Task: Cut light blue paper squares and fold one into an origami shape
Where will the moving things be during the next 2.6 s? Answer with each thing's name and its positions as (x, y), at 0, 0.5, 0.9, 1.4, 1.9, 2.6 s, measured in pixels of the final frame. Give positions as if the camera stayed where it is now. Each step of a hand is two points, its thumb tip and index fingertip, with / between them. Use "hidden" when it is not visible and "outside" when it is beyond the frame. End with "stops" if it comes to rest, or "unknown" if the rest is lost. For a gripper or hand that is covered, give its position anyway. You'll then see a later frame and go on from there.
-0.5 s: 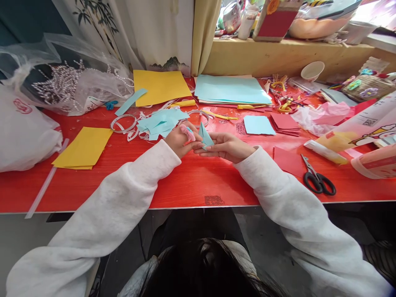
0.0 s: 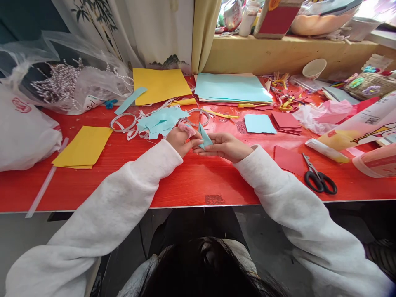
right hand: (204, 149)/(196, 141) (204, 147)/(197, 144) (201, 148)/(197, 135) (202, 148)/(197, 139) (201, 148)/(199, 150) (202, 142)/(198, 146)

